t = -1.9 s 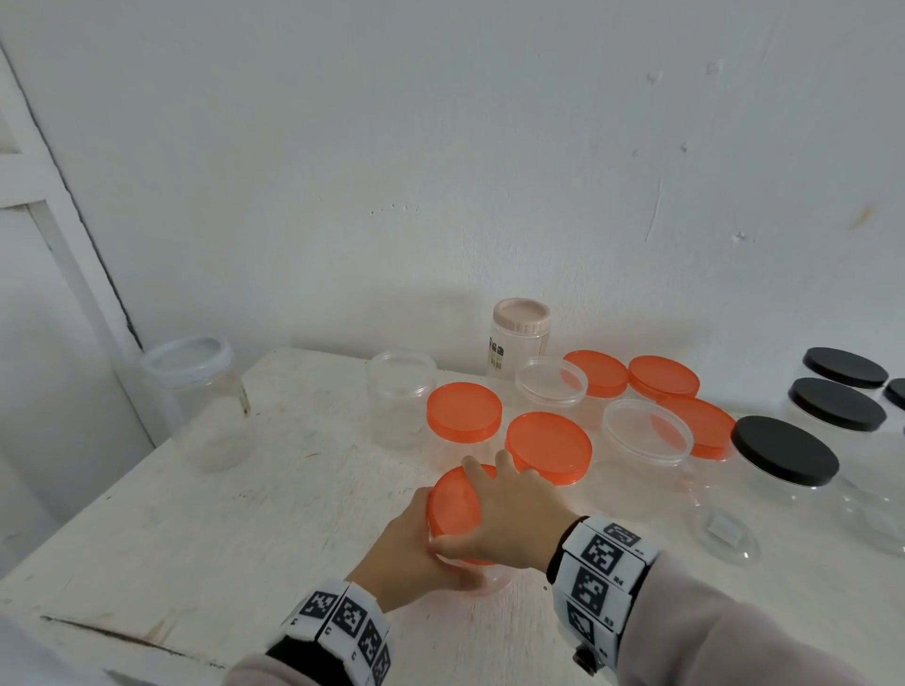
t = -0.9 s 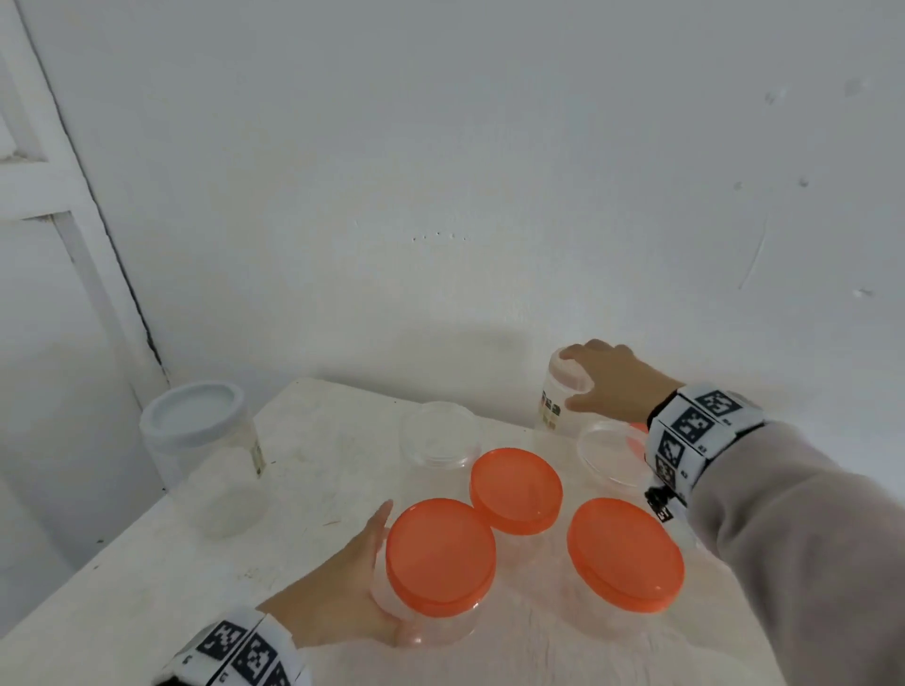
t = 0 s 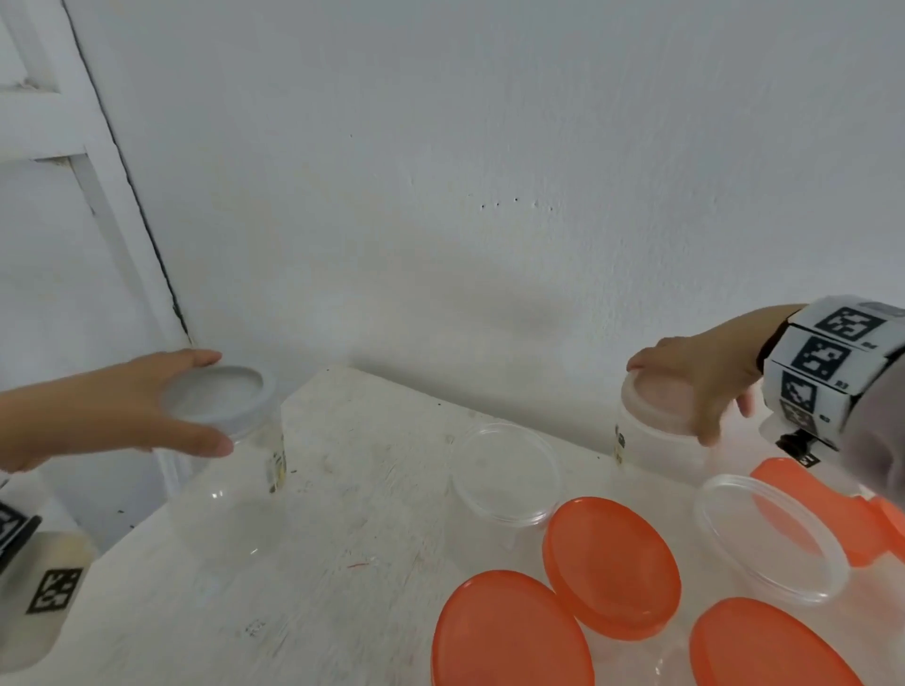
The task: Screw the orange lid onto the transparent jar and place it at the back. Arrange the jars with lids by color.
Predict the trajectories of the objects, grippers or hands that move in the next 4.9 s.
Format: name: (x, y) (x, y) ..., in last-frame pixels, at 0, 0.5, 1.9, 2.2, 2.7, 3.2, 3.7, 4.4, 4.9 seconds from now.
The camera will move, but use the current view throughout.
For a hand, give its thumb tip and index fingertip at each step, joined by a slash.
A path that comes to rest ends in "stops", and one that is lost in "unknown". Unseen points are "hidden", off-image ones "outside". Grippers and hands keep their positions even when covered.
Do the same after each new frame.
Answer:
clear jar with pink lid: (659, 431) (485, 361) (460, 348) stops
clear jar with pale blue lid: (229, 460) (381, 328) (398, 334) stops
small clear jar with clear lid: (502, 502) (502, 502) (502, 502) (502, 502) (508, 495) (551, 398) (541, 397) (548, 399) (562, 398)
small clear jar with clear lid: (761, 559) (761, 559) (761, 559) (761, 559) (762, 557) (642, 420) (615, 420) (623, 423) (642, 424)
left hand: (215, 459)/(230, 363) (407, 325)/(357, 266) (430, 348)/(386, 262) (497, 433)/(499, 354) (518, 523)/(510, 413) (566, 430)/(534, 356) (565, 402)/(526, 360) (576, 414)/(561, 357) outside/(576, 530)
right hand: (701, 446)/(630, 372) (455, 344)/(478, 299) (500, 347)/(513, 289) (652, 458)/(633, 388) (762, 607)/(699, 467) (623, 451)/(641, 377) (591, 412)/(639, 373) (627, 406)/(658, 353) (704, 684)/(717, 573)

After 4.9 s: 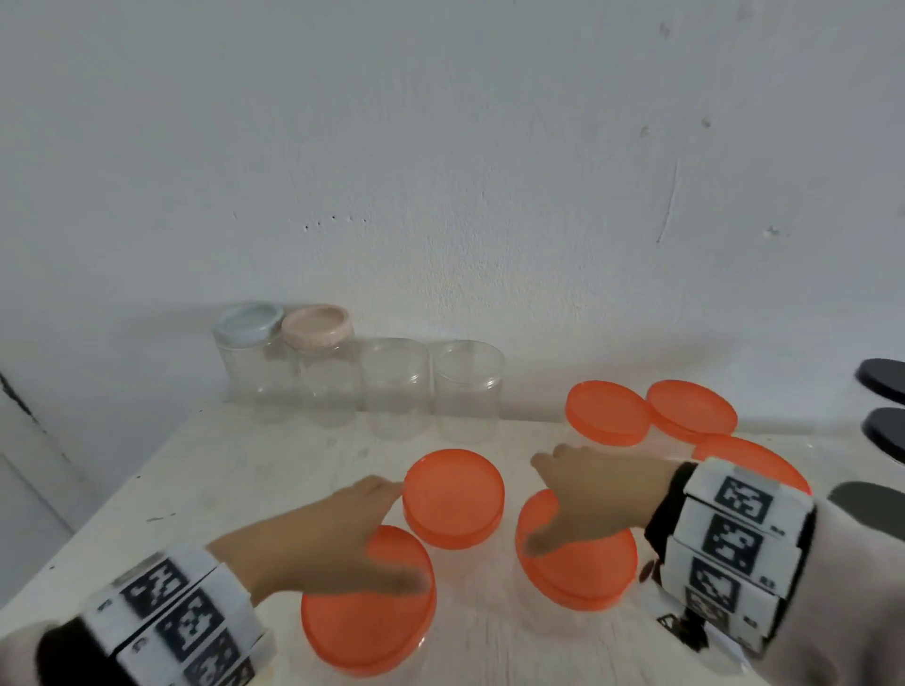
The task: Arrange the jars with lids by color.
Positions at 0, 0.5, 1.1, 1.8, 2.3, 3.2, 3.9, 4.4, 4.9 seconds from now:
clear jar with orange lid: (371, 615) (379, 596) (460, 450) (458, 449) (450, 455) (391, 462) stops
clear jar with orange lid: (454, 521) (454, 521) (454, 521) (454, 521) (457, 533) (397, 538) stops
clear jar with orange lid: (574, 570) (568, 594) (600, 641) (616, 619) stops
wide clear jar with clear lid: (695, 526) (695, 526) (695, 526) (695, 526) (680, 506) (430, 297) (441, 311) (439, 309) (425, 307)
left hand: (432, 584)/(422, 477) (418, 650)/(397, 492) (515, 465)/(450, 369) (511, 476)/(414, 356) (501, 557)/(465, 440) (413, 546)/(369, 436) (416, 554)/(369, 438) (423, 551)/(372, 439) (419, 547)/(371, 448)
right hand: (517, 554)/(535, 477) (538, 647)/(547, 504) outside/(584, 541) (645, 500)/(670, 431) (638, 529)/(647, 443) (404, 298)/(441, 256) (452, 343)/(470, 284) (463, 316)/(451, 289) (442, 300)/(440, 288)

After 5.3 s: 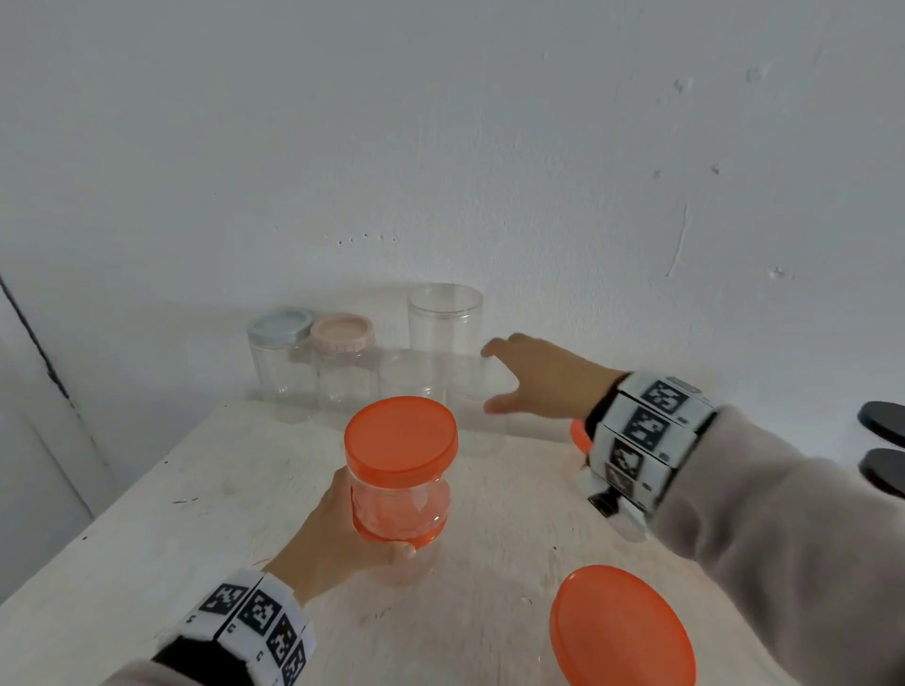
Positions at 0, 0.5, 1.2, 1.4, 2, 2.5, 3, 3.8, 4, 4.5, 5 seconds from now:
clear jar with orange lid: (402, 467) (432, 521) (483, 491) (509, 474) (524, 456) (524, 453) (538, 422) (558, 378) stops
clear jar with orange lid: (400, 546) (430, 607) (481, 574) (506, 551) (521, 529) (520, 527) (534, 488) (548, 436) (549, 431) stops
clear jar with orange lid: (619, 641) (606, 652) (657, 600) (658, 596) (632, 404) (621, 399) (615, 403) (635, 390) (634, 386) (629, 381) (637, 381)
clear jar with orange lid: (581, 437) (581, 437) (581, 437) (581, 437) (581, 437) (581, 437) (607, 460) (626, 446) (625, 442) (621, 437) (628, 433)
left hand: (429, 561)/(388, 447) (456, 620)/(421, 511) (512, 583)/(452, 482) (538, 556)/(475, 469) (563, 541)/(515, 458) (565, 535)/(511, 453) (570, 487)/(500, 431) (578, 431)/(521, 408) (573, 428)/(520, 408) (568, 427)/(520, 409) (572, 430)/(531, 420)
right hand: (484, 409)/(483, 354) outside/(590, 533) (639, 634)/(717, 532) (643, 635)/(707, 537) (603, 408)/(692, 365) (601, 417)/(691, 393) (578, 455)/(651, 445) (593, 433)/(669, 427) (592, 432)/(667, 426) (592, 426)/(661, 424) (664, 441)/(699, 393)

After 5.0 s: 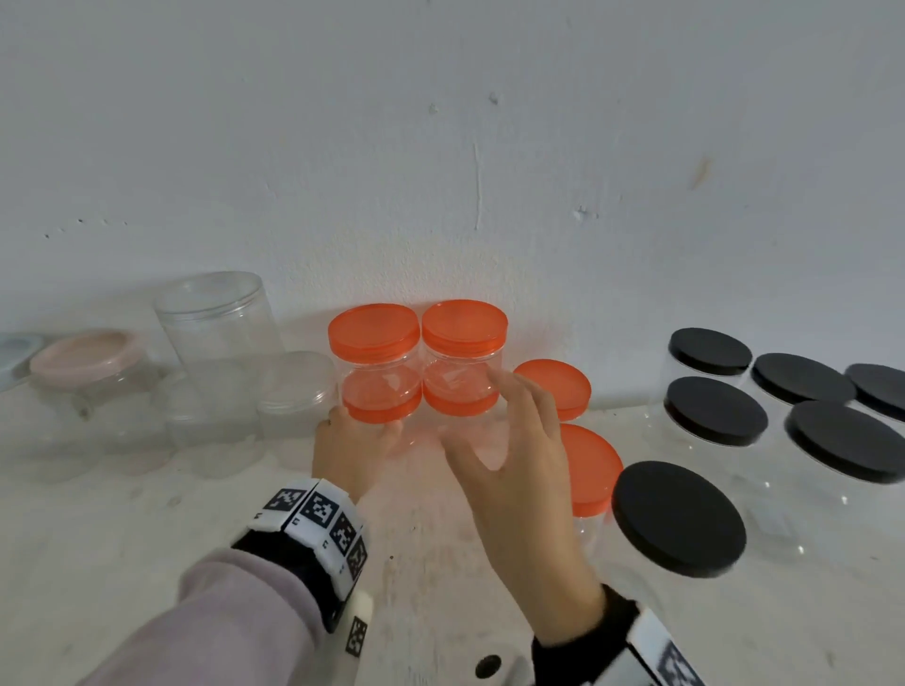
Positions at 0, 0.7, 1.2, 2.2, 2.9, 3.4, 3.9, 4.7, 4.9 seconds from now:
clear jar with orange lid: (556, 397) (556, 397) (556, 397) (556, 397) (558, 414) (551, 407) (561, 400) (677, 393) (677, 393)
clear jar with orange lid: (585, 487) (600, 499) (607, 489) (595, 347) (577, 356) (560, 351) (564, 345) (651, 323) (651, 323)
tall clear jar with black lid: (662, 552) (723, 549) (774, 540) (778, 540) (776, 541) (777, 540) (781, 540) stops
tall clear jar with black lid: (703, 441) (703, 441) (703, 441) (703, 441) (703, 441) (703, 441) (703, 441) (706, 424) (675, 390)
left hand: (397, 421)/(358, 417) (593, 483)/(540, 416) (619, 508)/(544, 414) (605, 350)/(534, 295) (586, 422)/(509, 396) (576, 407)/(503, 403) (579, 420)/(521, 409) (716, 427)/(681, 363) (676, 392)/(652, 346)
right hand: (444, 432)/(471, 368) (697, 554)/(717, 471) (746, 529)/(776, 457) (743, 540)/(768, 459) (742, 546)/(766, 463) (740, 547)/(762, 463) (743, 543)/(767, 459) (745, 526)/(785, 443) (743, 528)/(791, 440)

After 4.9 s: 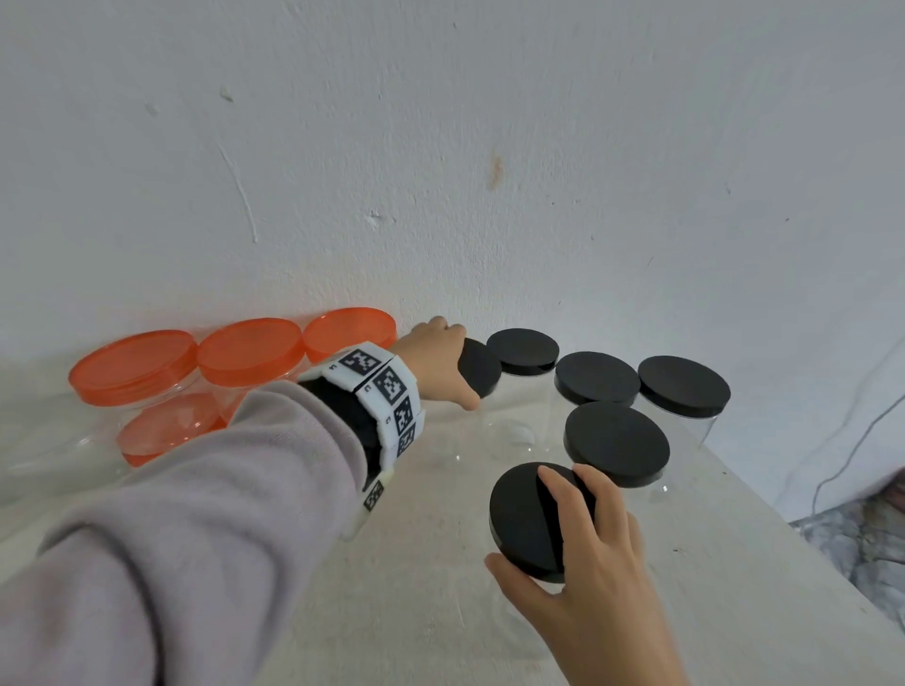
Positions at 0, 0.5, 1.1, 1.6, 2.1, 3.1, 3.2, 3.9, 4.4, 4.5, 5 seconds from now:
tall clear jar with black lid: (539, 559) (544, 558) (542, 559) (538, 559) (538, 555) (537, 562) (536, 564) (448, 437) (428, 426) stops
tall clear jar with black lid: (464, 402) (447, 372) (443, 372) hidden hidden (426, 353) stops
tall clear jar with black lid: (519, 388) (519, 388) (519, 388) (518, 385) (495, 363) stops
tall clear jar with black lid: (588, 397) (588, 397) (588, 397) (588, 397) (588, 397) (588, 397) (588, 397) (588, 397) (588, 397) (588, 397) (569, 398)
tall clear jar with black lid: (609, 463) (609, 463) (609, 463) (609, 463) (609, 463) (609, 463) (609, 463) (569, 477) (499, 461) stops
left hand: (473, 403)/(459, 354) (464, 366)/(440, 331) (465, 353)/(433, 341) (537, 370)/(512, 340) (512, 351)/(490, 323) (535, 527)/(525, 433) (563, 557)/(540, 437) (481, 429)/(444, 381) (459, 411)/(427, 372) (458, 411)/(426, 368) (456, 416)/(423, 363)
right hand: (476, 558)/(535, 452) (478, 630)/(523, 511) (470, 628)/(517, 509) (469, 628)/(522, 512) (468, 609)/(528, 488) (513, 574)/(567, 466) (577, 529)/(616, 447) (548, 467)/(581, 399) (493, 447)/(514, 387) (529, 386)/(552, 355) (548, 383)/(578, 350)

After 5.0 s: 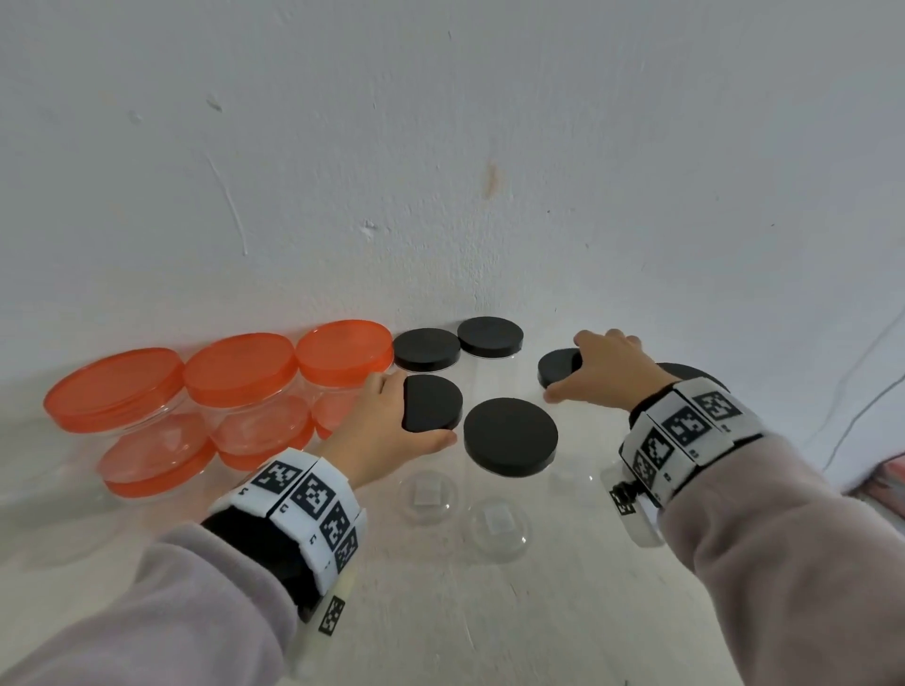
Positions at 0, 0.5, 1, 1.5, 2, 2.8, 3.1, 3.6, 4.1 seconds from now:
tall clear jar with black lid: (428, 446) (426, 444) (427, 444) (427, 444) (427, 446) (428, 446) (427, 446) (430, 446) (452, 433)
tall clear jar with black lid: (573, 409) (543, 359) (531, 354) (538, 346) stops
tall clear jar with black lid: (505, 477) (505, 477) (505, 477) (505, 477) (505, 477) (505, 477) (505, 477) (526, 455) (520, 416)
tall clear jar with black lid: (693, 379) (693, 379) (693, 379) (693, 379) (618, 411) (587, 394) (598, 381) stops
left hand: (458, 431)/(421, 376) (457, 430)/(423, 371) (457, 432)/(419, 372) (456, 433)/(417, 377) (459, 429)/(420, 373) (458, 427)/(418, 370) (457, 429)/(413, 368) (465, 429)/(429, 377) (487, 412)/(436, 363)
right hand: (549, 393)/(578, 359) (533, 348)/(565, 318) (529, 350)/(555, 306) (611, 373)/(644, 332) (603, 393)/(624, 359) (580, 377)/(586, 352) (497, 385)/(508, 337) (501, 443)/(497, 384) (502, 402)/(509, 349)

